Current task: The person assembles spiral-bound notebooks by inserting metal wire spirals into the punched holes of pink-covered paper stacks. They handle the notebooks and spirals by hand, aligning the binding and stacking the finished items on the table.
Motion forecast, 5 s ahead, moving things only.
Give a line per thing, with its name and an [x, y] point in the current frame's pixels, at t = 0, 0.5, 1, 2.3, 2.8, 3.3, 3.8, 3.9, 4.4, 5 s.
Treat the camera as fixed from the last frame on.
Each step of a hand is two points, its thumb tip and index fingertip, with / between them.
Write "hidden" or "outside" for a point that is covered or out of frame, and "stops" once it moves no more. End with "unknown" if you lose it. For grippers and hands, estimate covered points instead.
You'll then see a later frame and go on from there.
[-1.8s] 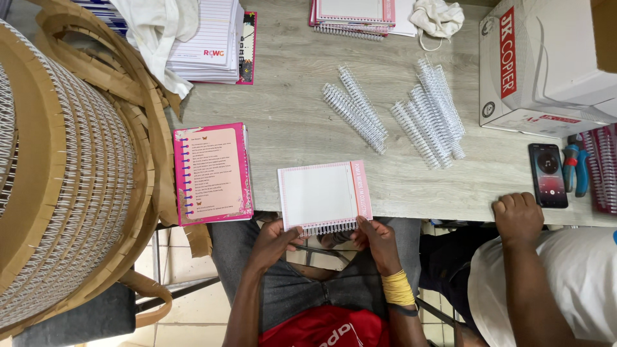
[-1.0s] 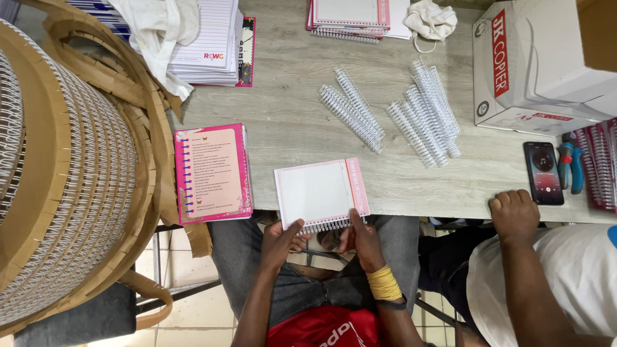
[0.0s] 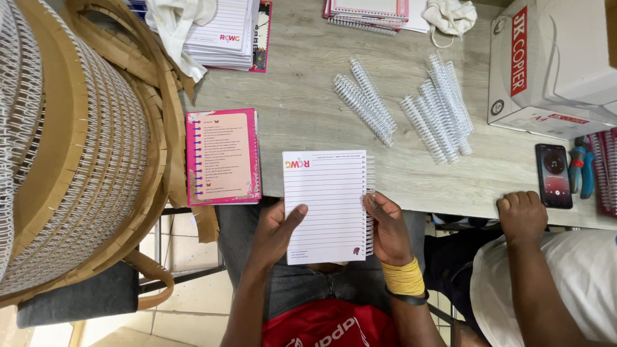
spiral-bound notebook with pink-bordered pages: [327, 206] [348, 162] [354, 164] stops
colorful Girl Power cover with peach reverse: [223, 156] [223, 156] [223, 156] [272, 188] [316, 196] [310, 193] [305, 190] [313, 187] [349, 148] [404, 190]
pink and cream cover with black quote: hidden hidden hidden [220, 166] [286, 144] [335, 218] [360, 192] [379, 187] [347, 202] [353, 204]
left hand: [311, 204]/[312, 218] [257, 212]/[248, 186] [249, 207]/[253, 192] [240, 229]/[243, 228] [291, 247]/[299, 235] [300, 216]/[312, 198] [308, 213]/[306, 210] [302, 209]/[298, 210] [322, 216]/[321, 216] [306, 207]/[285, 177]
right hand: [372, 204]/[364, 205] [342, 201]/[345, 191] [290, 238]/[284, 241] [312, 215]/[304, 207] [346, 209]/[337, 192] [384, 216]/[366, 224] [380, 214]/[377, 199] [398, 210]/[397, 194] [369, 217]/[375, 200] [385, 230]/[383, 220]

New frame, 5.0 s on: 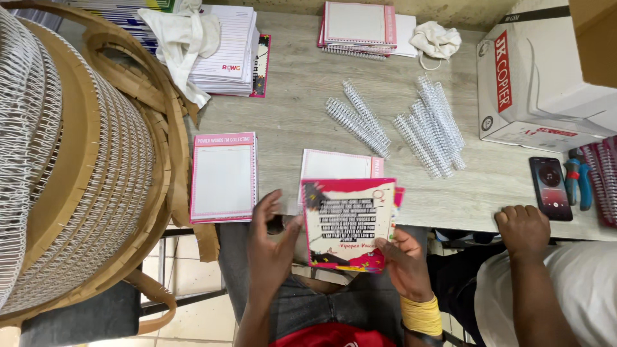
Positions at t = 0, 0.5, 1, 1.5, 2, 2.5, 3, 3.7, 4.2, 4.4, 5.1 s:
spiral-bound notebook with pink-bordered pages: [341, 167] [341, 167] [341, 167] [341, 167] [340, 185] [344, 189] [348, 206] [328, 204] [326, 204] [326, 204] [338, 202]
colorful Girl Power cover with peach reverse: [397, 207] [387, 218] [387, 217] [368, 170] [382, 186] hidden hidden hidden hidden hidden hidden
pink and cream cover with black quote: [349, 223] [275, 207] [313, 210] [360, 191] [372, 189] [451, 218] [457, 218] [416, 221] [403, 212] [397, 213] [383, 209]
left hand: [300, 226]/[280, 198] [238, 215]/[241, 209] [273, 214]/[281, 210] [316, 203]/[316, 193] [314, 206]/[303, 194] [321, 224]/[326, 234] [335, 239]/[339, 239] [355, 241]/[353, 234] [358, 244]/[351, 240] [357, 245]/[351, 242] [347, 249]/[353, 234]
right hand: [381, 248]/[380, 238] [412, 232]/[408, 218] [405, 231]/[395, 218] [376, 206]/[379, 189] [377, 208]/[380, 202] [436, 238]/[447, 218] [444, 243]/[456, 221] [428, 250]/[431, 233] [417, 234]/[419, 221] [412, 229]/[411, 218] [389, 239]/[381, 219]

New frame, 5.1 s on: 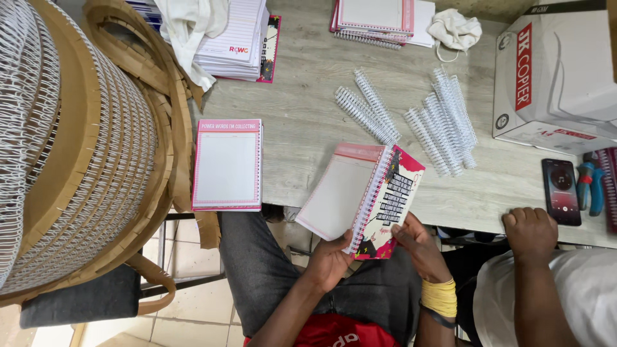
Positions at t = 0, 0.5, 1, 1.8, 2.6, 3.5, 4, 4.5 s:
spiral-bound notebook with pink-bordered pages: [345, 193] [359, 201] [342, 208] [318, 245] [403, 5] [382, 13] stops
left hand: [351, 240]/[358, 225] [337, 232]/[317, 241] [325, 242]/[320, 228] [292, 252]/[295, 241] [293, 241]/[300, 240] [300, 238]/[307, 237] [297, 239]/[303, 238] [296, 242]/[301, 240]
right hand: [394, 233]/[387, 212] [370, 236]/[368, 228] [343, 243]/[339, 250] [393, 253]/[358, 246] [408, 19]/[394, 27] [382, 232]/[376, 228] outside outside

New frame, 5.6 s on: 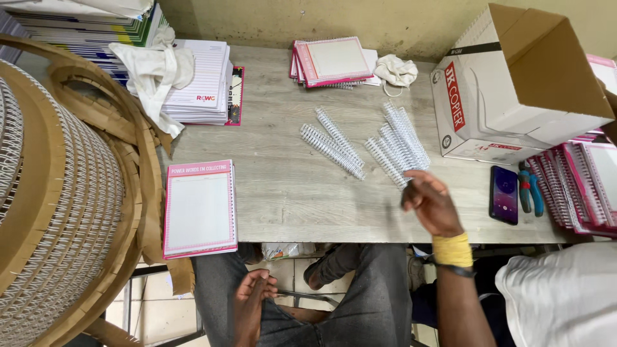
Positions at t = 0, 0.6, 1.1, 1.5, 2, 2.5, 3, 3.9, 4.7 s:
left hand: [267, 279]/[271, 278] [256, 276]/[263, 281] [249, 280]/[254, 282] [221, 275]/[217, 276] [229, 255]/[208, 234] [223, 255]/[210, 237] [225, 254]/[209, 237] [212, 250]/[211, 229] [397, 279]/[392, 252]
right hand: [417, 187]/[405, 179] [345, 219]/[337, 219] [341, 221]/[335, 220] [340, 221]/[334, 221] [247, 270]/[247, 240] [235, 278]/[235, 241] [227, 274]/[228, 237] [259, 278]/[252, 276] [514, 210]/[478, 196]

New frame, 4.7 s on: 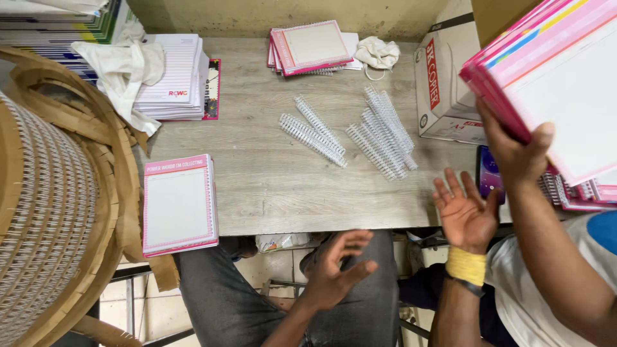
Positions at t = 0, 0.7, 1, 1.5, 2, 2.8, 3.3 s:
thick stack of unbound pink notebooks: [554, 87] [490, 189] [404, 169] [202, 205] [163, 186] [168, 191] [165, 191]
left hand: [372, 269]/[371, 241] [430, 207]/[416, 161] [352, 193]/[340, 164] [156, 191]/[162, 173] [137, 169]/[147, 168] [146, 193]/[128, 169] [209, 208]/[196, 186]
right hand: [499, 194]/[462, 181] [481, 203]/[434, 183] [379, 204]/[336, 199] [323, 229]/[278, 207] [207, 230]/[209, 209] [198, 257]/[217, 204] [309, 226]/[304, 204]

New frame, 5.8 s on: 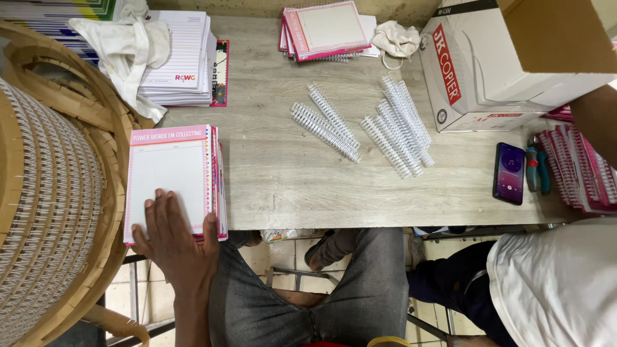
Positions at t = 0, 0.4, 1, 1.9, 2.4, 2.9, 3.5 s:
thick stack of unbound pink notebooks: hidden hidden hidden [399, 158] [251, 151] [153, 167] [149, 176]
left hand: [211, 219]/[173, 200] [203, 233]/[183, 212] [201, 239]/[181, 218] [387, 169]/[344, 150] [219, 146]/[213, 114] [121, 161]/[151, 149] [116, 179]/[109, 145]

